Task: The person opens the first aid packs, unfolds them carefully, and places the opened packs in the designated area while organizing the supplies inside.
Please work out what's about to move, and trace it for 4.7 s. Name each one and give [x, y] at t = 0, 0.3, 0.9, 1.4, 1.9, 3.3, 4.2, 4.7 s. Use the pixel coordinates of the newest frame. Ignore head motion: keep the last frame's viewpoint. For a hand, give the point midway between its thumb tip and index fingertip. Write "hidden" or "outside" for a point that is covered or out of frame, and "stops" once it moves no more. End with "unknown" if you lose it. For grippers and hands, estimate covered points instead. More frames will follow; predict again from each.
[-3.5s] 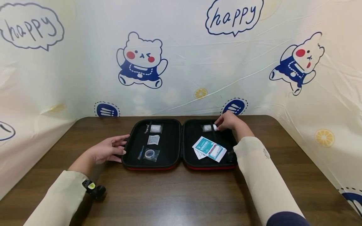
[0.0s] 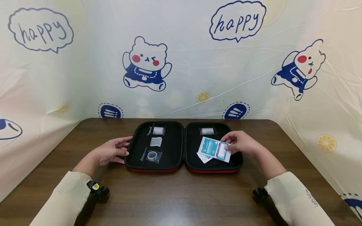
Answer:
teal and white dressing packet: [215, 149] [221, 143] [237, 137] [233, 142] [224, 143] [217, 143] [207, 144] [206, 145]
right hand: [219, 145] [225, 138] [239, 132] [234, 136] [224, 136] [220, 138] [213, 141] [215, 140]

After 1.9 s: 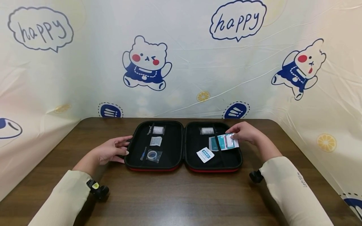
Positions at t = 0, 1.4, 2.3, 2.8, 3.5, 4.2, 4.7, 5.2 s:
teal and white dressing packet: [224, 143] [217, 143] [207, 144] stops
right hand: [224, 136] [220, 138] [213, 140] [215, 139] [209, 140] [200, 153] [204, 151] [206, 148]

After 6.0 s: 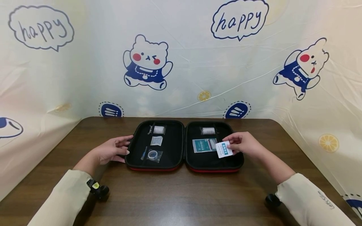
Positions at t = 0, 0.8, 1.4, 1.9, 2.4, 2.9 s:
small white alcohol wipe sachet: [224, 149] [233, 151] [224, 156] [218, 157] [216, 159] [217, 160]
right hand: [220, 144] [229, 148] [221, 151] [217, 154] stops

